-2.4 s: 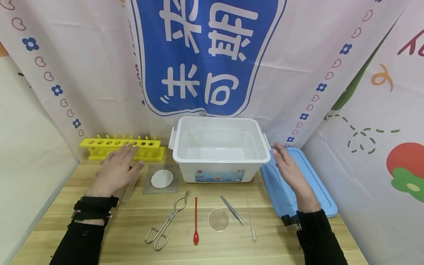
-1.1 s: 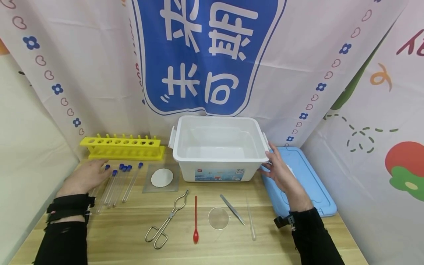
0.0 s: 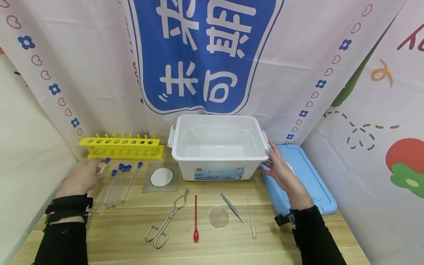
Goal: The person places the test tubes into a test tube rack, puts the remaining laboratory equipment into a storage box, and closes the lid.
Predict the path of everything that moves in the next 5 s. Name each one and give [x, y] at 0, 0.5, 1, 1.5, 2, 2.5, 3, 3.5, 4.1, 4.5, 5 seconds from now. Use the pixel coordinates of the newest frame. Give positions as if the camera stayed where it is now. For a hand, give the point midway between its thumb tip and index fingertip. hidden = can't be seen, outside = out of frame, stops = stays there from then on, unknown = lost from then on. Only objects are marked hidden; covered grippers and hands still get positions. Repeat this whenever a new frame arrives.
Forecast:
clear test tube with blue cap: [99, 176] [99, 161] [102, 153] [107, 147] [119, 144] [134, 136] [141, 132] [146, 133] [149, 136] [149, 138] [150, 140]
left hand: [99, 167] [98, 155] [97, 145] [101, 141] [111, 138] [124, 130] [131, 126] [136, 127] [140, 132] stops

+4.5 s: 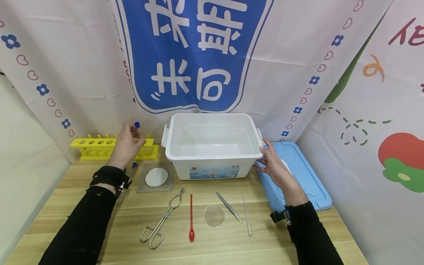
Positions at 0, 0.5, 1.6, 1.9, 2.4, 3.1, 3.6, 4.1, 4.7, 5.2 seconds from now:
clear test tube with blue cap: [127, 183] [127, 183] [127, 183] [127, 183] [127, 183] [127, 183] [126, 183] [129, 184] [130, 181] [131, 173]
left hand: [134, 134] [134, 134] [132, 141] [132, 146] [133, 156] [132, 166] [131, 169] [132, 169] [134, 167] [135, 157]

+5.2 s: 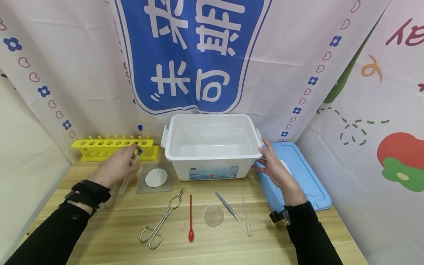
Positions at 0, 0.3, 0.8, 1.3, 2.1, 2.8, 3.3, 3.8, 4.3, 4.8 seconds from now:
clear test tube with blue cap: [131, 173] [130, 166] [128, 153] [126, 141] [123, 133] [128, 134] [132, 137] [134, 140] stops
left hand: [134, 157] [132, 151] [126, 139] [119, 128] [112, 121] [118, 125] [122, 128] [124, 131] stops

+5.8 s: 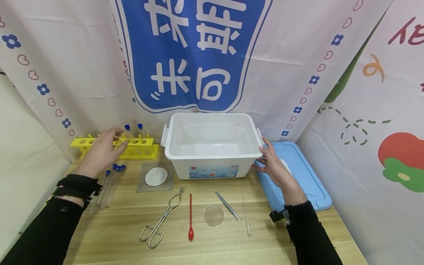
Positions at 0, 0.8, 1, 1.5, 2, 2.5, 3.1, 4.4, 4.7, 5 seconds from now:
clear test tube with blue cap: [100, 192] [100, 192] [100, 192] [100, 192] [100, 193] [99, 193] [90, 194] [83, 161] [81, 152] [80, 143]
left hand: [121, 136] [117, 158] [115, 161] [109, 168] [105, 174] [103, 175] [98, 176] [89, 142] [83, 133] [79, 126]

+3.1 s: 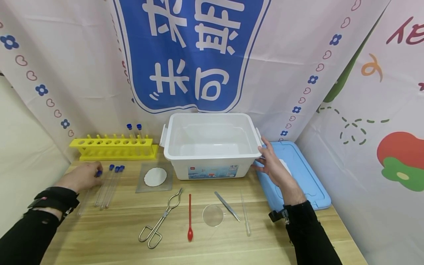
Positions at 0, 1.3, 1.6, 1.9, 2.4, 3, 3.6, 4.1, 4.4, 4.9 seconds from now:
clear test tube with blue cap: [89, 194] [81, 162] [80, 153] [78, 144] [74, 133] [70, 131] [76, 132] [83, 135] [85, 137] [87, 139]
left hand: [97, 177] [87, 143] [82, 134] [78, 126] [66, 117] [58, 115] [64, 119] [70, 124] [73, 125] [76, 129]

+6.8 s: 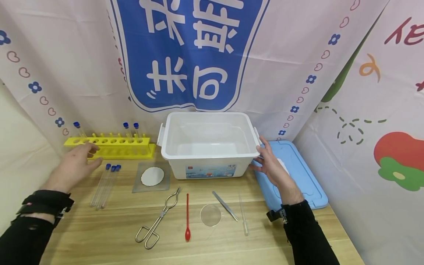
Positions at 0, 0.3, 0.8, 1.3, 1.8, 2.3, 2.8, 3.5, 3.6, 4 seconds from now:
clear test tube with blue cap: [100, 185] [100, 185] [100, 186] [96, 187] [93, 184] [88, 172] [83, 158] [74, 144] [73, 142] [68, 138]
left hand: [96, 154] [100, 162] [101, 169] [101, 171] [100, 167] [95, 154] [84, 140] [69, 129] [66, 128] [57, 125]

